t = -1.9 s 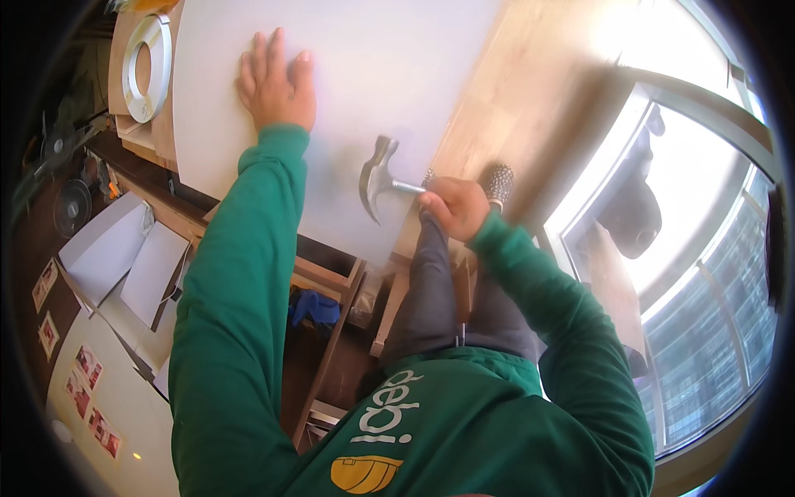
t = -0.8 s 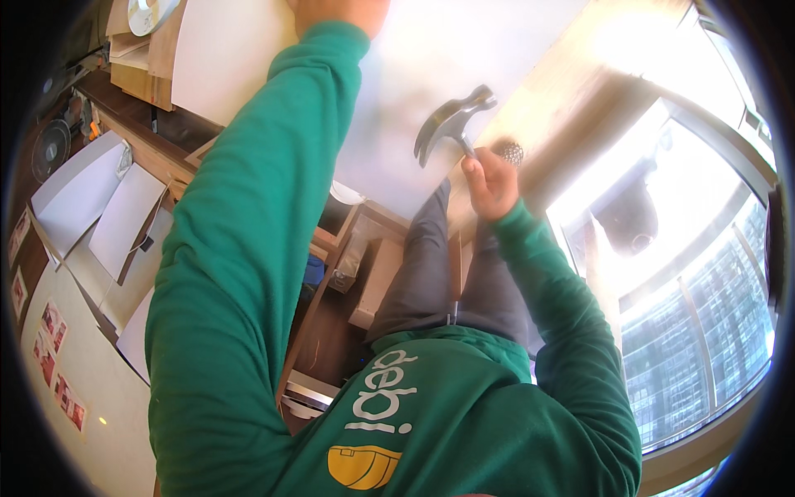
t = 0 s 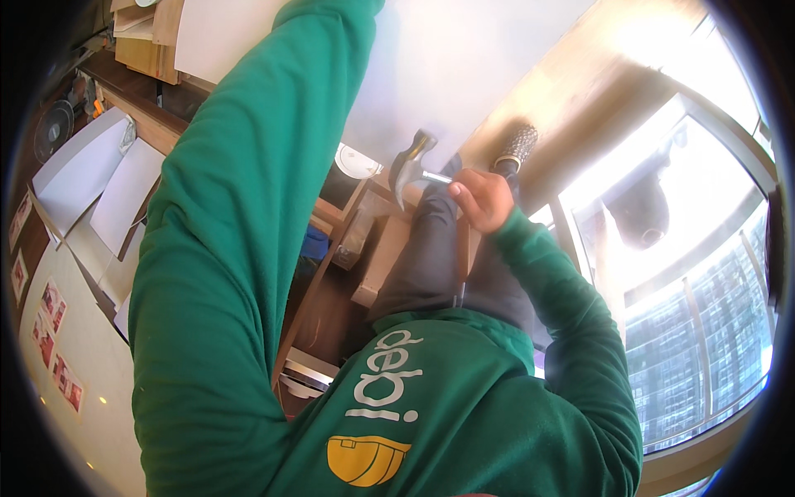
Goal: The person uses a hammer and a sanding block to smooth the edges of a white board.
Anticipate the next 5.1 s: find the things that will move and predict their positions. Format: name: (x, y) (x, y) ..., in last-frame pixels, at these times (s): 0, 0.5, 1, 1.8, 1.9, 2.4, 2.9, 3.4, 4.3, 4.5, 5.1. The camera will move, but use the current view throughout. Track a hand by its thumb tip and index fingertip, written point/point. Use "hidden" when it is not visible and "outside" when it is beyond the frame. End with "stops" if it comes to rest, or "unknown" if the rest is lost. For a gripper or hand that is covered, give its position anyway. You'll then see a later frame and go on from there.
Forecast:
claw hammer with teal handle: (435, 176) (416, 193) (429, 177) (456, 143) (472, 118) (574, 18) (648, 117) outside hidden hidden hidden
right hand: (450, 186)/(459, 193) (432, 195)/(449, 194) (442, 183)/(450, 190) (463, 154)/(466, 163) (479, 131)/(478, 143) (586, 37)/(560, 68) (669, 123)/(651, 173) (670, 34)/(672, 23) unknown

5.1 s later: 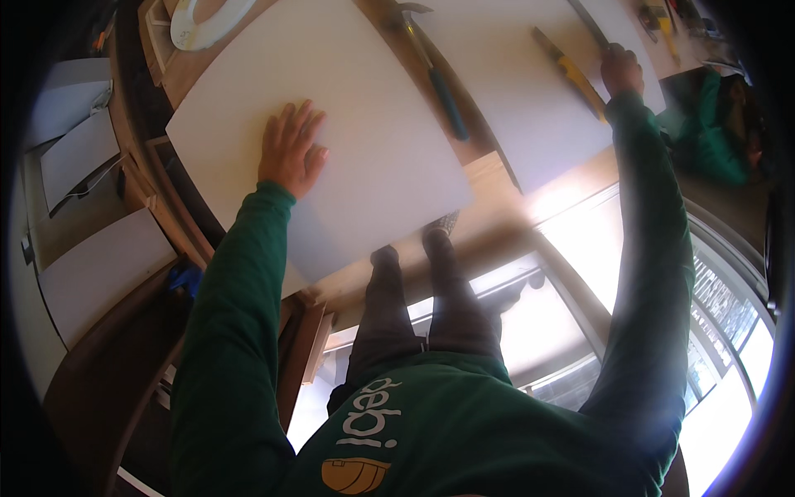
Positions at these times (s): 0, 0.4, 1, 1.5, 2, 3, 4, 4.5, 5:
flat metal file: (601, 40) (621, 108) (473, 263) (451, 262) (469, 228) (484, 217) (482, 234) (495, 255) (492, 243)
right hand: (604, 49)/(609, 47) (622, 94)/(612, 85) (468, 269)/(475, 256) (443, 268)/(455, 249) (459, 236)/(472, 218) (474, 218)/(491, 202) (476, 224)/(471, 215) (489, 254)/(497, 235) (487, 244)/(492, 225)

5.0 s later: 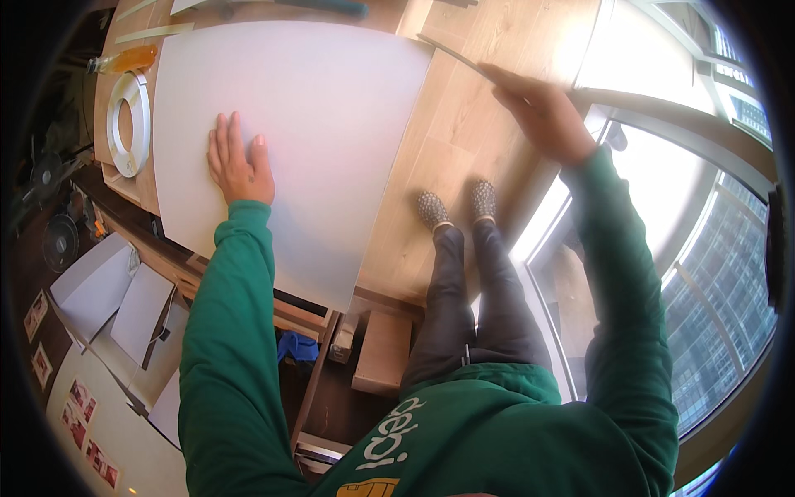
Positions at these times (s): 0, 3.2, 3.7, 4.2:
flat metal file: (497, 82) (380, 296) (389, 309) (389, 303)
right hand: (499, 92)/(484, 69) (353, 304)/(357, 297) (384, 314)/(391, 312) (384, 309)/(394, 308)

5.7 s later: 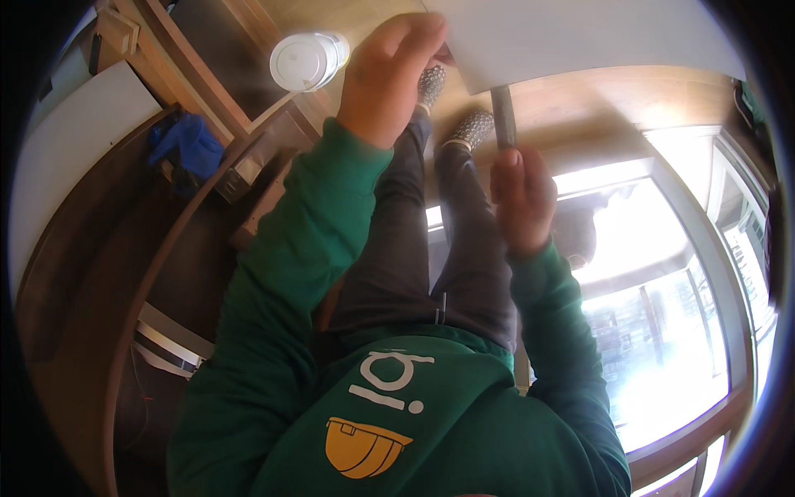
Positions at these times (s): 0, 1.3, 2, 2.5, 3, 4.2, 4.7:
flat metal file: (507, 147) (497, 149) (495, 109) (480, 142) (494, 128) (538, 81) (543, 88)
left hand: (436, 26)/(450, 44) (431, 4)/(434, 34) (422, 11)/(432, 31) (418, 9)/(430, 24) (407, 10)/(427, 20) (405, 12)/(405, 39) (435, 51)/(429, 29)
right hand: (507, 150)/(498, 162) (493, 143)/(489, 166) (487, 110)/(486, 135) (479, 135)/(479, 162) (489, 122)/(487, 149) (534, 91)/(520, 116) (541, 92)/(528, 121)

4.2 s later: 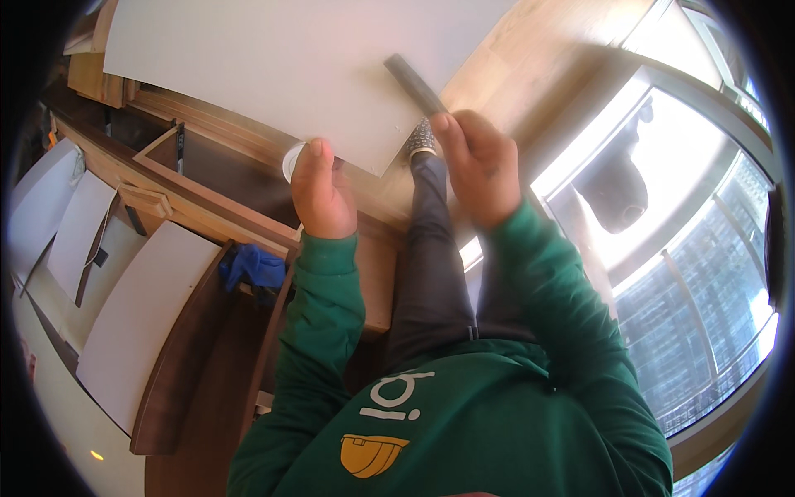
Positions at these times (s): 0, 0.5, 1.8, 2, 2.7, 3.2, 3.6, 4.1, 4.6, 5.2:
flat metal file: (441, 118) (450, 119) (485, 103) (496, 52) (519, 38) (465, 111) (413, 185) (418, 213) (556, 205) (568, 201)
left hand: (317, 143)/(333, 159) (355, 154)/(345, 136) (356, 154)/(345, 130) (354, 154)/(341, 131) (357, 159)/(341, 129) (349, 154)/(342, 132) (265, 154)/(313, 118) (286, 166)/(288, 133) (461, 146)/(457, 62) (472, 214)/(495, 167)
right hand: (439, 132)/(450, 153) (446, 128)/(458, 153) (487, 90)/(486, 119) (496, 56)/(496, 92) (506, 45)/(500, 78) (454, 124)/(466, 149) (411, 181)/(428, 196) (421, 212)/(430, 222) (568, 177)/(550, 200) (571, 186)/(573, 153)

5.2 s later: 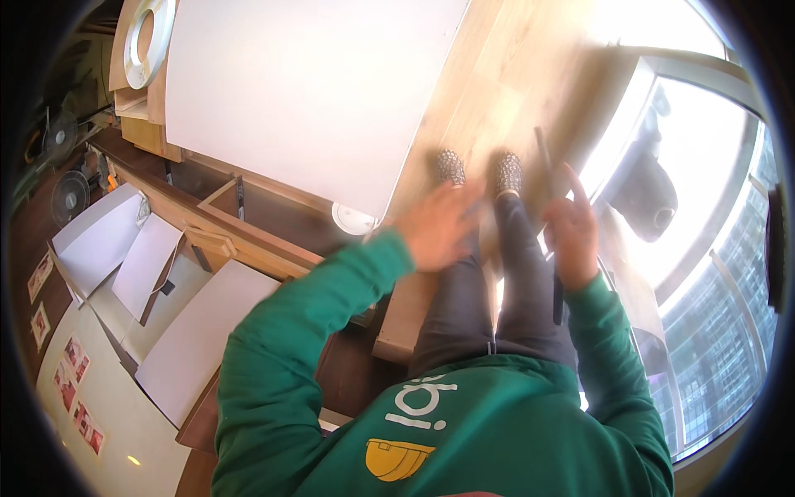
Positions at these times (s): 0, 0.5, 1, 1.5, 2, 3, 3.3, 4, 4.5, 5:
flat metal file: (555, 217) (464, 157) (468, 134) (481, 100) (475, 31) (486, 31) outside (507, 63) (503, 19) outside
left hand: (471, 241)/(485, 198) (342, 6)/outside outside outside outside outside stops
right hand: (556, 203)/(555, 172) (477, 181)/(458, 148) (481, 147)/(461, 111) (487, 113)/(472, 78) (481, 61)/(468, 27) (499, 62)/(479, 25) (502, 31)/outside (509, 76)/(499, 43) (506, 32)/outside outside

